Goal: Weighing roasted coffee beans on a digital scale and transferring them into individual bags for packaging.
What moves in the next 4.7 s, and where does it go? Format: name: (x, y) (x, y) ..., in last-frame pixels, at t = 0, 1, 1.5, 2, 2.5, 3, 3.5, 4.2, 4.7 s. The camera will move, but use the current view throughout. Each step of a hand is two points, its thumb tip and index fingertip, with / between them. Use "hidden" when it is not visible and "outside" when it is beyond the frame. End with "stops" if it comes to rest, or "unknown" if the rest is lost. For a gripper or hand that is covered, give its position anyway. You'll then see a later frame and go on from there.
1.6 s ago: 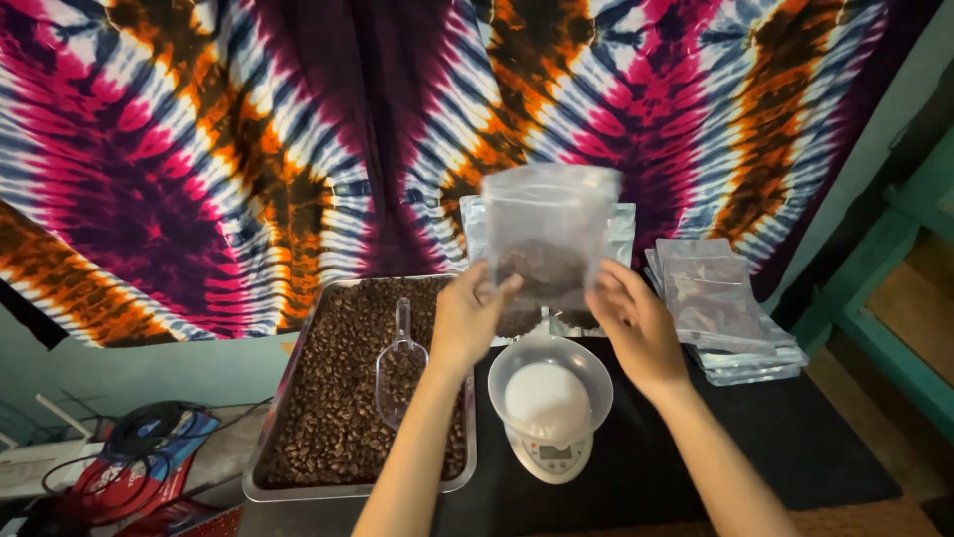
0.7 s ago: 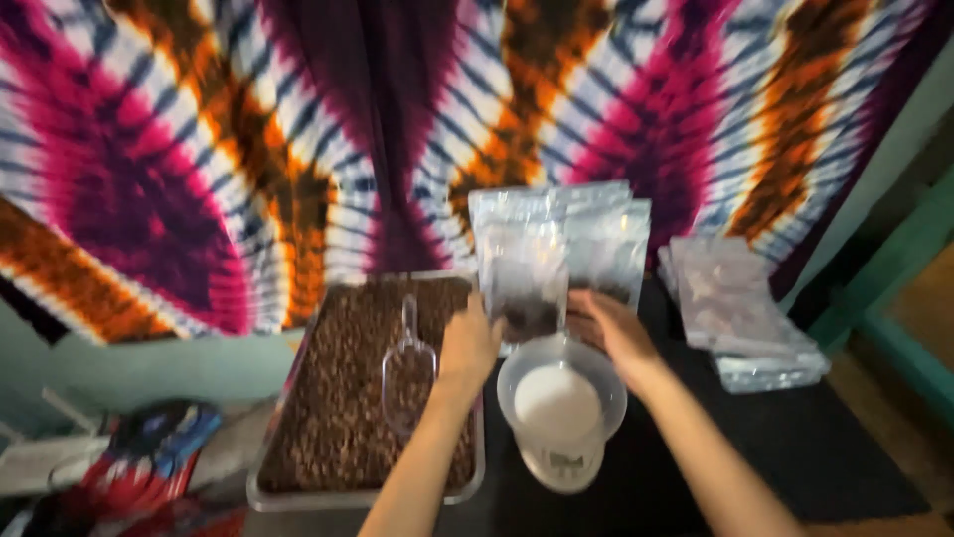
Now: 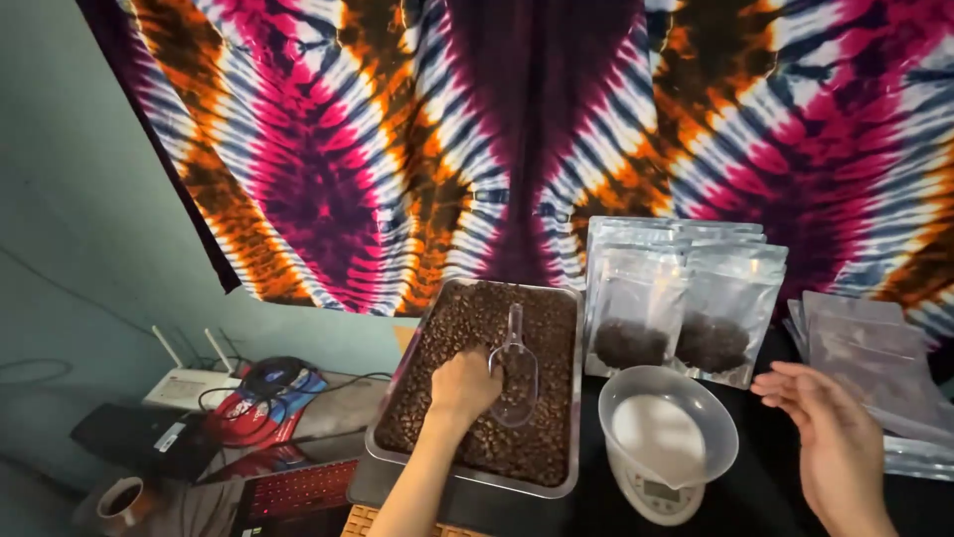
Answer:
clear plastic scoop: (513, 373) (533, 353) (533, 314) (533, 309) (533, 335) (548, 410) (592, 407) (593, 459) (585, 470)
left hand: (496, 368)/(483, 371) (505, 352)/(505, 344) (470, 338)/(466, 314) (452, 342)/(488, 324) (473, 346)/(501, 363) (480, 352)/(511, 362) (491, 356)/(524, 373) (503, 363)/(514, 368) (512, 370)/(509, 369)
right hand: (806, 376)/(776, 368) (543, 300)/(570, 293) (547, 293)/(547, 268) (535, 313)/(528, 300) (550, 381)/(520, 348) (563, 473)/(558, 432) (630, 452)/(616, 440) (622, 484)/(622, 454) (607, 474)/(608, 450)

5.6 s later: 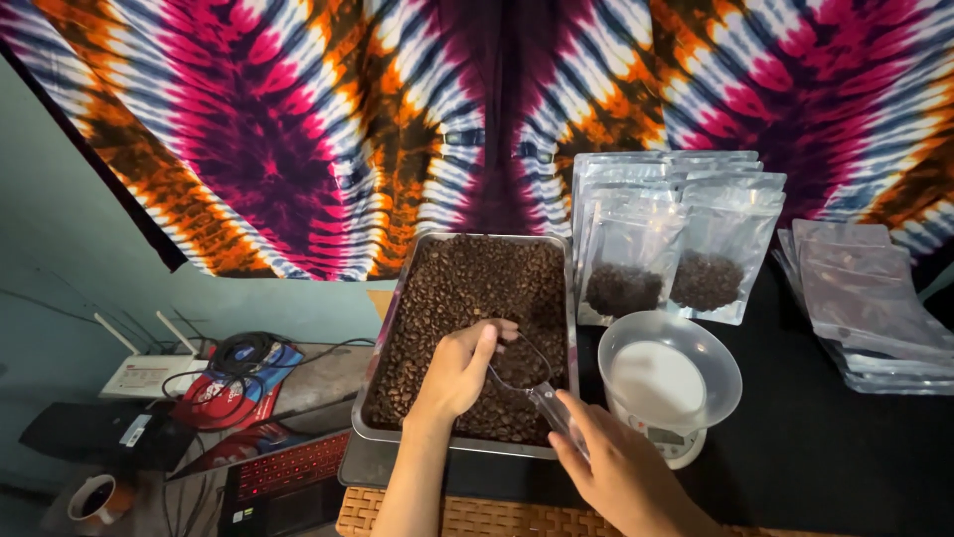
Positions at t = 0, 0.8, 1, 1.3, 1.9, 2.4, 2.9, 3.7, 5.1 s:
clear plastic scoop: (529, 373) (566, 409) (553, 418) (526, 403) (521, 380) (535, 387) (539, 384) (545, 394) (551, 406)
left hand: (492, 325)/(517, 331) (477, 310)/(489, 352) (471, 306)/(490, 330) (477, 309)/(502, 334) (456, 316)/(507, 308) (464, 318)/(504, 314) (464, 319)/(500, 300) (466, 321)/(507, 314) (473, 316)/(512, 325)
right hand: (555, 442)/(557, 396) (643, 473)/(615, 418) (617, 461)/(590, 415) (575, 446)/(562, 404) (567, 450)/(561, 403) (596, 466)/(590, 417) (603, 463)/(599, 416) (620, 470)/(609, 421) (637, 478)/(620, 419)

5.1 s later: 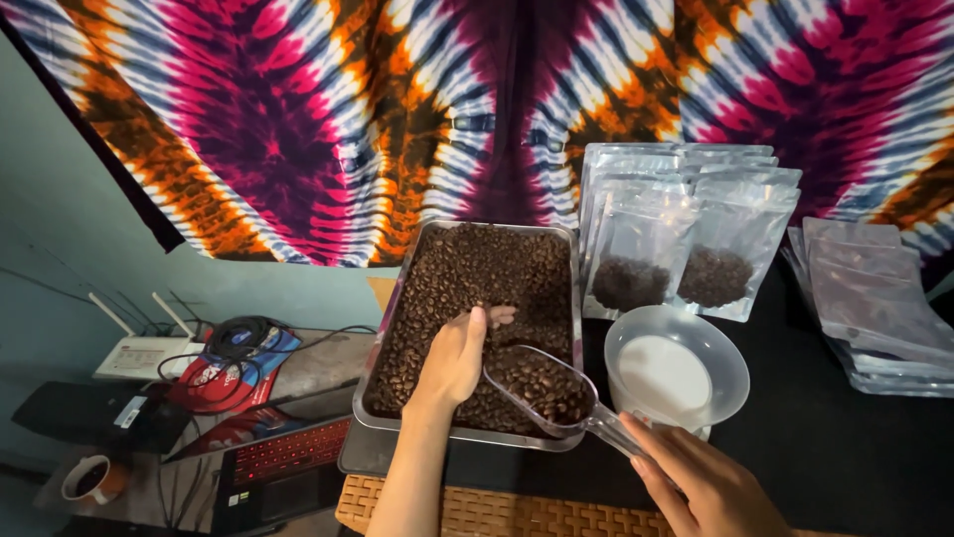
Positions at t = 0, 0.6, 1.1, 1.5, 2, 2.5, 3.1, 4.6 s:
clear plastic scoop: (555, 398) (564, 361) (569, 354) (581, 330) (703, 316) (770, 315) (769, 325) (768, 341)
left hand: (479, 306)/(517, 316) (482, 308)/(519, 323) (527, 350)/(524, 295) (542, 334)/(530, 270) (642, 324)/(627, 256) (595, 317)/(580, 334) (604, 325)/(568, 353) (595, 323)/(577, 351)
right hand: (640, 472)/(625, 414) (654, 440)/(641, 390) (657, 430)/(646, 381) (705, 372)/(698, 343) (768, 318)/(723, 292) (839, 323)/(794, 295) (835, 332)/(790, 303) (846, 336)/(794, 304)

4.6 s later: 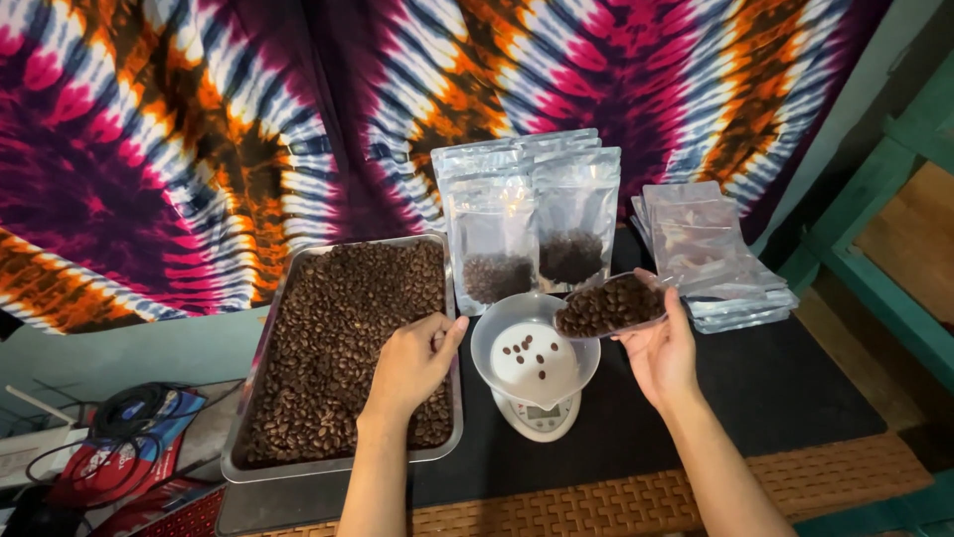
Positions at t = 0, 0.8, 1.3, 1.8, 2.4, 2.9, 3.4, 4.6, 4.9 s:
right hand: (677, 288)/(638, 267) (681, 284)/(642, 270) (682, 287)/(646, 271) (683, 289)/(649, 271) (685, 289)/(650, 272) (683, 288)/(650, 272) (683, 289)/(650, 272) (682, 300)/(653, 280) (679, 299)/(652, 284)

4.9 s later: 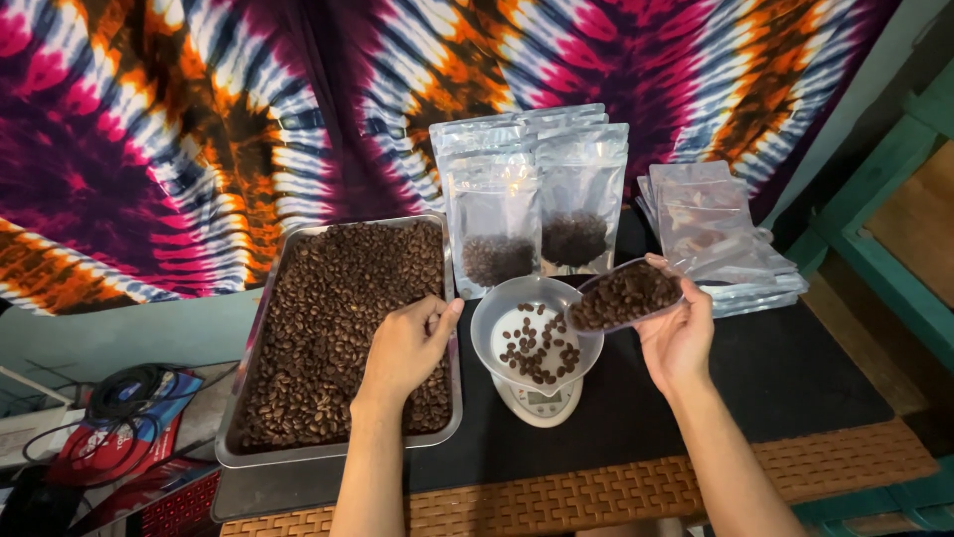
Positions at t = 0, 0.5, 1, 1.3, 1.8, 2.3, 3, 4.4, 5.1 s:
clear plastic scoop: (635, 292) (635, 295) (635, 289) (637, 284) (616, 286) (609, 290) (611, 283) (616, 282) (621, 284)
right hand: (685, 283)/(657, 267) (685, 281)/(661, 273) (687, 281)/(664, 267) (692, 281)/(664, 256) (670, 280)/(642, 255) (669, 282)/(635, 256) (669, 283)/(642, 253) stops

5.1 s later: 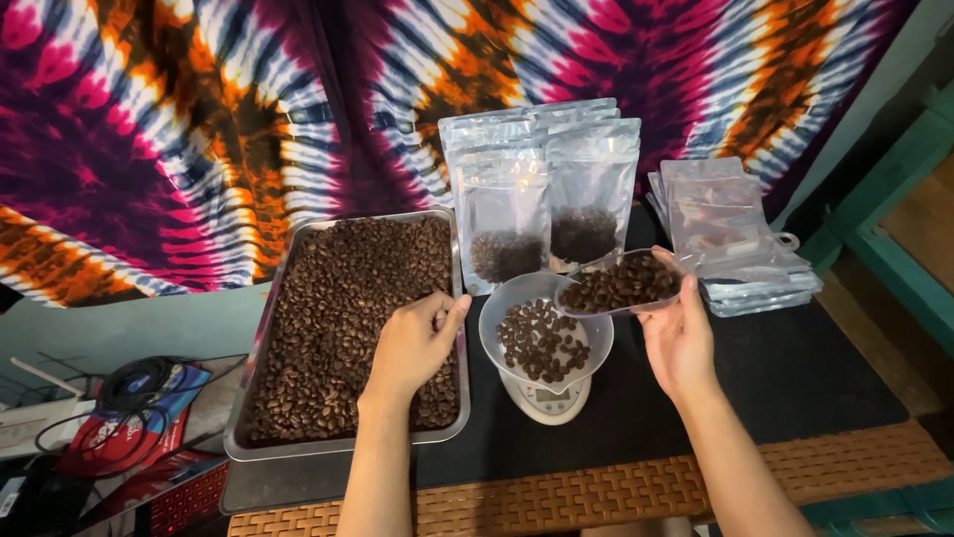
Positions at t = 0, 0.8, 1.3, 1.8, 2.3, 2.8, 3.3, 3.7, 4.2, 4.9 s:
clear plastic scoop: (630, 280) (646, 284) (652, 285) (660, 282) (655, 277) (662, 281) (664, 281) (633, 278) (638, 278) (622, 275)
right hand: (694, 275)/(657, 250) (707, 276)/(669, 250) (710, 275)/(674, 253) (719, 278)/(686, 253) (714, 277)/(687, 252) (722, 279)/(694, 254) (728, 277)/(697, 253) (684, 277)/(660, 250) (692, 275)/(665, 250) (673, 286)/(658, 251)

